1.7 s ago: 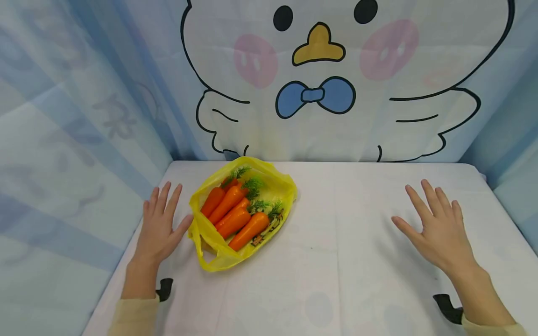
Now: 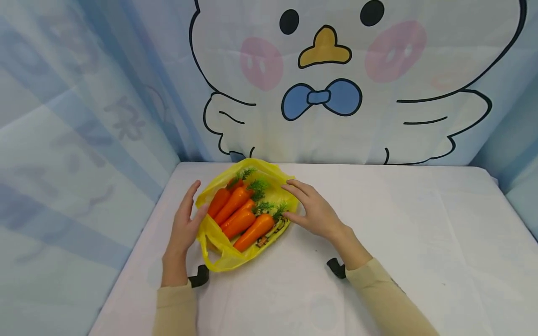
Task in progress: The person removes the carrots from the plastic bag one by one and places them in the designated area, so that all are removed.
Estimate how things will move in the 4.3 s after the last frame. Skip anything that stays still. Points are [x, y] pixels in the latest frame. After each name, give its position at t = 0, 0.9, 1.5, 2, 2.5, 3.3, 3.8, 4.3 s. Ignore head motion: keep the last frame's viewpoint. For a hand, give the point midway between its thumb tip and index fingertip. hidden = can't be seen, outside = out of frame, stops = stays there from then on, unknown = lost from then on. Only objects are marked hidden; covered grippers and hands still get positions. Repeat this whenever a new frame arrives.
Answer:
orange carrot with green leaves: [256, 231] [256, 231] [256, 231] [256, 233] [258, 234] [262, 218] [301, 191] [326, 188]
right hand: [284, 200] [261, 222] [261, 225] [263, 227] [264, 229] [278, 210] [313, 190] [337, 190]

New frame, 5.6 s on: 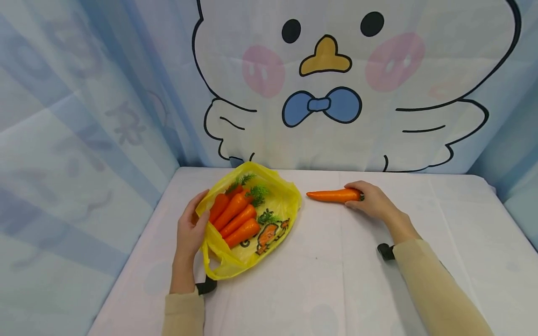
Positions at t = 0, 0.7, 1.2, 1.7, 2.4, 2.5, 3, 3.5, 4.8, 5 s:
orange carrot with green leaves: [242, 233] [242, 233] [242, 233] [242, 233] [242, 233] [242, 233] [242, 233] [242, 233] [251, 223] [259, 216]
right hand: [346, 195] [347, 192] [342, 188] [320, 189] [272, 203] [267, 205] [254, 215] [247, 226] [264, 218] [272, 211]

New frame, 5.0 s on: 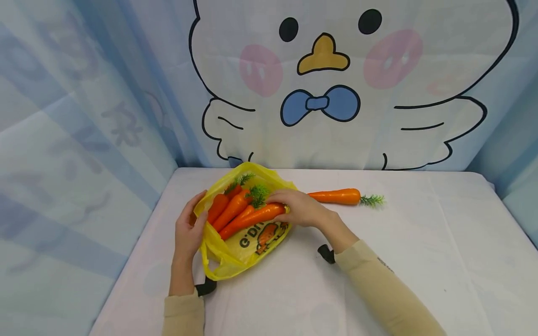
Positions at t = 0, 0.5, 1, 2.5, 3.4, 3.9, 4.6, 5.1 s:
orange carrot with green leaves: [258, 217] [288, 203] [315, 200] [336, 206] stops
right hand: [272, 211] [301, 202] [326, 200] [347, 205] [349, 199] [334, 197] [298, 197] [277, 197]

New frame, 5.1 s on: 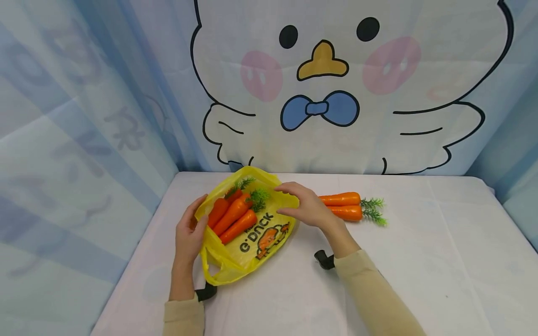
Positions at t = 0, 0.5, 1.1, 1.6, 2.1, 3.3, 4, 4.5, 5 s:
orange carrot with green leaves: [232, 215] [232, 215] [232, 215] [232, 215] [230, 217] [230, 220] [233, 216] [240, 211] [251, 203]
right hand: [277, 200] [260, 203] [240, 207] [233, 207] [232, 210] [237, 212] [242, 208] [249, 205] [264, 197]

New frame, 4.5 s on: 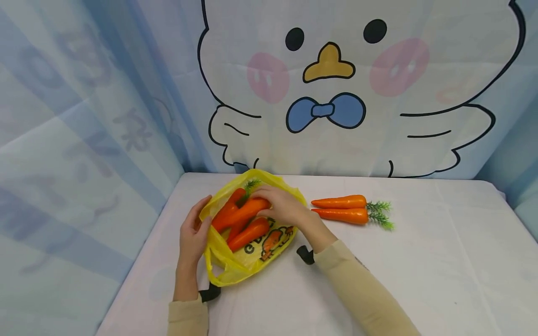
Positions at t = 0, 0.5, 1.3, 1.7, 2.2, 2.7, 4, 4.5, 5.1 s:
orange carrot with green leaves: [245, 212] [256, 205] [309, 199] [328, 208] [343, 220] [343, 226] [345, 229] [351, 230] [351, 230]
right hand: [254, 206] [269, 199] [318, 198] [338, 207] [353, 219] [354, 224] [355, 222] [338, 220] [314, 215]

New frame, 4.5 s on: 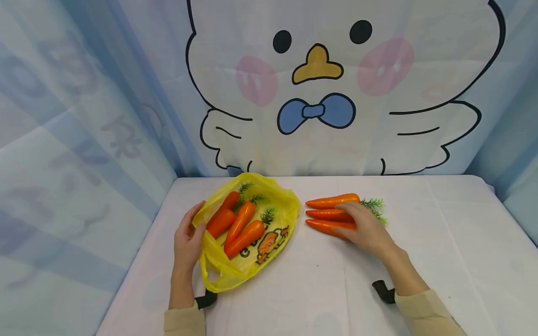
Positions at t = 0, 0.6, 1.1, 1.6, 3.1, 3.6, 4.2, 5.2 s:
orange carrot with green leaves: [246, 238] [246, 238] [246, 238] [246, 238] [246, 239] [261, 226] [308, 222] [337, 238]
right hand: [332, 219] [308, 215] [288, 216] [267, 220] [255, 232] [273, 222] [318, 223] [349, 238]

